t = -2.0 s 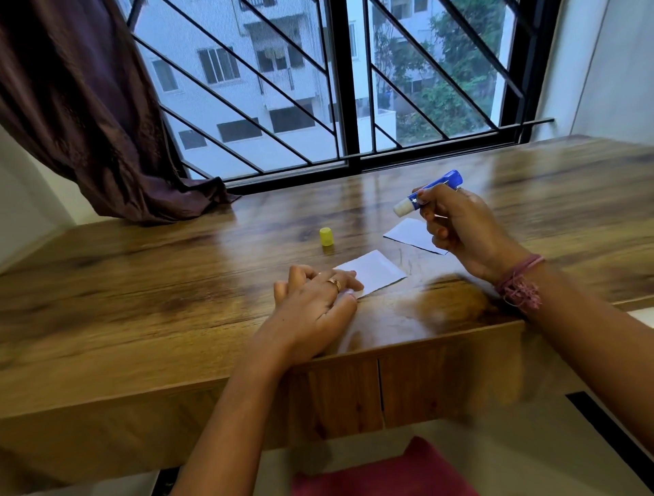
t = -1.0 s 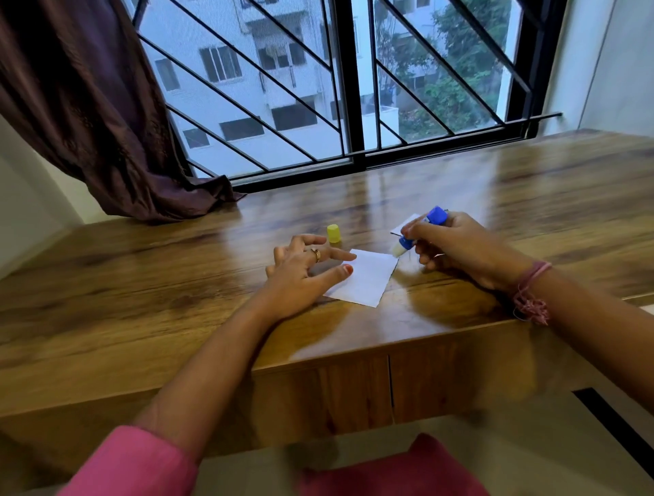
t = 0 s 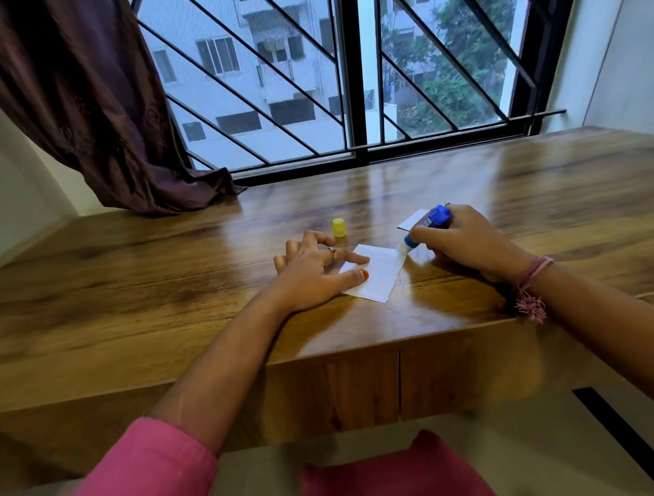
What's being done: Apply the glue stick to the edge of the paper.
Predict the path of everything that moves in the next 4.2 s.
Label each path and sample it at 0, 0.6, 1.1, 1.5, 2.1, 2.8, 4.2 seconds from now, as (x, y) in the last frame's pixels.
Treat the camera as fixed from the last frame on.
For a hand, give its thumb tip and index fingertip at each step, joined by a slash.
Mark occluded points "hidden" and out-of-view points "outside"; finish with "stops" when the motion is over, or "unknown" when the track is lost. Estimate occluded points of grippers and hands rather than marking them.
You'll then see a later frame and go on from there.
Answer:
blue glue stick: (424, 229) (424, 228) (423, 230) (418, 237) (416, 242) (412, 253) (410, 259)
right hand: (411, 235)/(422, 243) (411, 235)/(421, 244) (408, 236)/(416, 245) (405, 241)/(413, 251) (402, 247)/(410, 255) (398, 262)/(396, 261) (398, 268)/(393, 269)

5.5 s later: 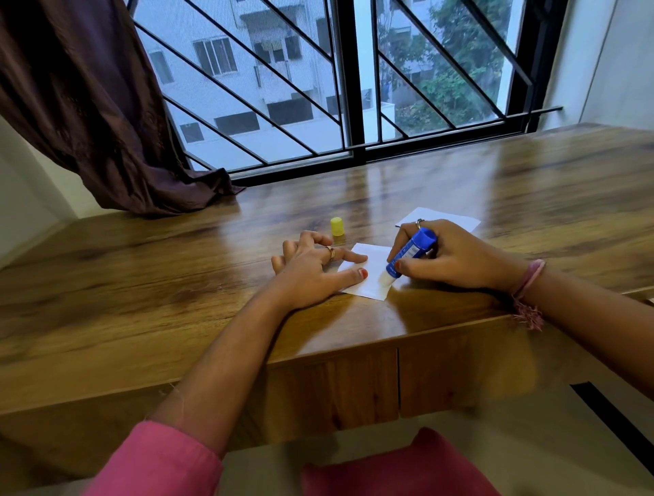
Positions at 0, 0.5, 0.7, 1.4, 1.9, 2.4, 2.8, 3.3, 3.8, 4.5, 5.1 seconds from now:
blue glue stick: (409, 256) (408, 253) (411, 246) (408, 264) (403, 268) (404, 267) (402, 265) (411, 263) (412, 228) (399, 225) (362, 194)
left hand: (365, 270)/(365, 256) (365, 270)/(364, 257) (366, 271)/(365, 257) (365, 271)/(365, 256) (365, 271)/(364, 255) (364, 271)/(364, 256) (364, 271)/(364, 257) (365, 271)/(366, 257) (367, 271)/(365, 258) (313, 234)/(314, 227) (307, 238)/(310, 232)
right hand: (396, 265)/(394, 265) (396, 262)/(396, 261) (394, 255)/(398, 254) (396, 271)/(390, 273) (393, 273)/(384, 272) (392, 272)/(381, 270) (390, 273)/(379, 269) (401, 271)/(390, 271) (399, 239)/(392, 230) (394, 234)/(387, 219) (361, 206)/(362, 193)

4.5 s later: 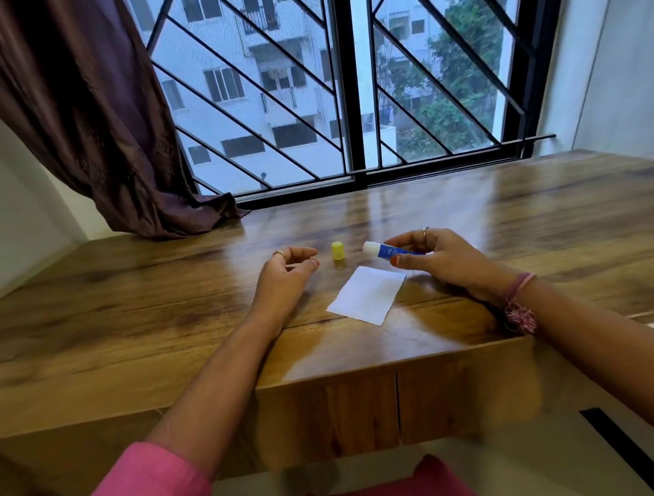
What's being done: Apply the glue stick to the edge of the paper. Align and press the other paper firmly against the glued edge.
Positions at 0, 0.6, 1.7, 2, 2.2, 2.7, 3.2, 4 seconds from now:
blue glue stick: (395, 253) (362, 221) (355, 230) stops
white paper piece: (368, 295) (368, 295) (368, 295) (367, 295) (367, 294) (374, 293) (381, 295) (389, 294)
white paper piece: (430, 249) (430, 249) (430, 249) (430, 249) (438, 244) (447, 248) stops
left hand: (314, 258)/(316, 251) (309, 263)/(312, 257) (325, 265)/(331, 261) (343, 279)/(359, 275) (349, 286)/(365, 279) (360, 300)/(381, 292) (353, 291)/(377, 282) (367, 306)/(393, 288)
right hand: (393, 259)/(386, 244) (361, 231)/(362, 218) (422, 242)/(416, 225) (445, 248)/(450, 231) (432, 253)/(449, 233) (435, 262)/(443, 234) (437, 263)/(442, 235) (436, 266)/(438, 238)

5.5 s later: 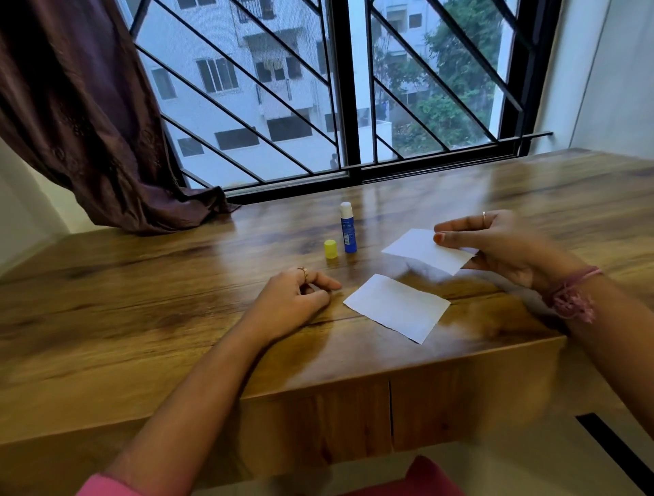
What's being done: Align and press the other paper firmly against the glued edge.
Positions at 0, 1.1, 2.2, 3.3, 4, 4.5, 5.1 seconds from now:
white paper piece: (430, 251) (392, 294) (392, 299) (393, 300) (394, 302) stops
left hand: (324, 295)/(341, 288) (330, 296)/(341, 292) (335, 296)/(344, 290) (338, 297)/(347, 293) (353, 302)/(353, 302) stops
right hand: (442, 241)/(433, 235) (396, 280)/(392, 270) (393, 285)/(395, 279) (396, 285)/(395, 279) (394, 285)/(396, 279) (394, 283)/(394, 276) (399, 287)/(400, 283)

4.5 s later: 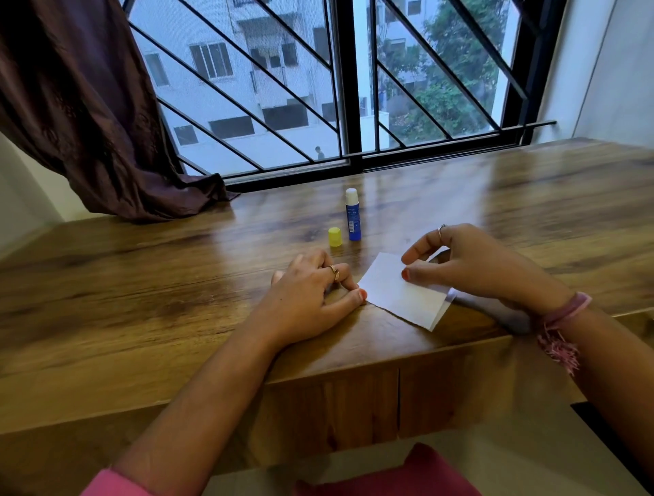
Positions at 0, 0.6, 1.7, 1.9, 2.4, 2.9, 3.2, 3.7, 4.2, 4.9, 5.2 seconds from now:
left hand: (366, 290)/(358, 292) (365, 291)/(356, 292) (363, 290)/(364, 283) (363, 290)/(363, 283) (345, 287)/(361, 283) (343, 287)/(359, 281) (344, 286)/(360, 282) (344, 286)/(364, 286) (356, 301)/(371, 293) stops
right hand: (402, 271)/(402, 263) (407, 275)/(408, 270) (411, 278)/(411, 274) (412, 277)/(411, 273) (411, 279)/(409, 273) (409, 282)/(409, 273) (408, 282)/(409, 272) (408, 284)/(410, 274) (407, 285)/(407, 272) (414, 270)/(389, 281) (417, 285)/(376, 301)

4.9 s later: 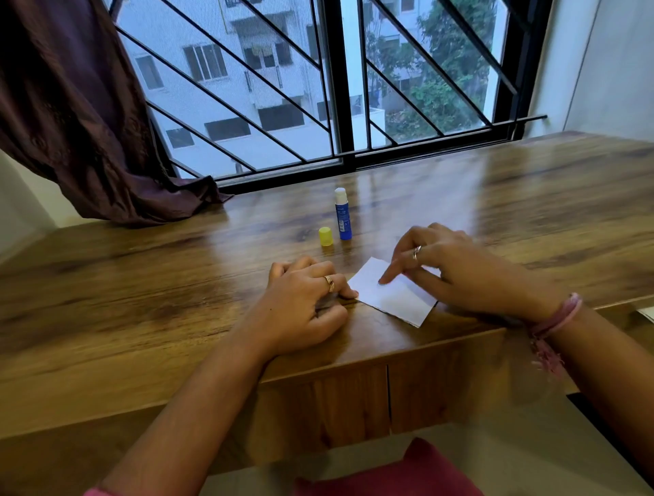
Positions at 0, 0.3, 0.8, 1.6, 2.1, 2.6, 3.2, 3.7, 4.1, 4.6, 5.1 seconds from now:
white paper piece: (394, 290) (392, 290) (393, 290) (399, 289) (397, 288) (396, 289) (404, 282) (400, 278) (404, 283) stops
left hand: (345, 301)/(361, 294) (343, 301)/(359, 294) (343, 302)/(361, 295) (342, 305)/(362, 292) (382, 341)/(400, 313) (389, 342)/(406, 315) (363, 299)/(369, 291) (364, 303)/(374, 274) (377, 332)/(393, 313) (381, 333)/(395, 313) (382, 330)/(392, 311)
right hand: (401, 268)/(377, 279) (405, 282)/(365, 299) (436, 303)/(402, 320) (446, 294)/(420, 285) (445, 323)/(397, 311) (481, 294)/(430, 291) (429, 315)/(387, 307) (450, 299)/(407, 297) (424, 309)/(385, 295) (437, 305)/(394, 285) (470, 268)/(453, 297)

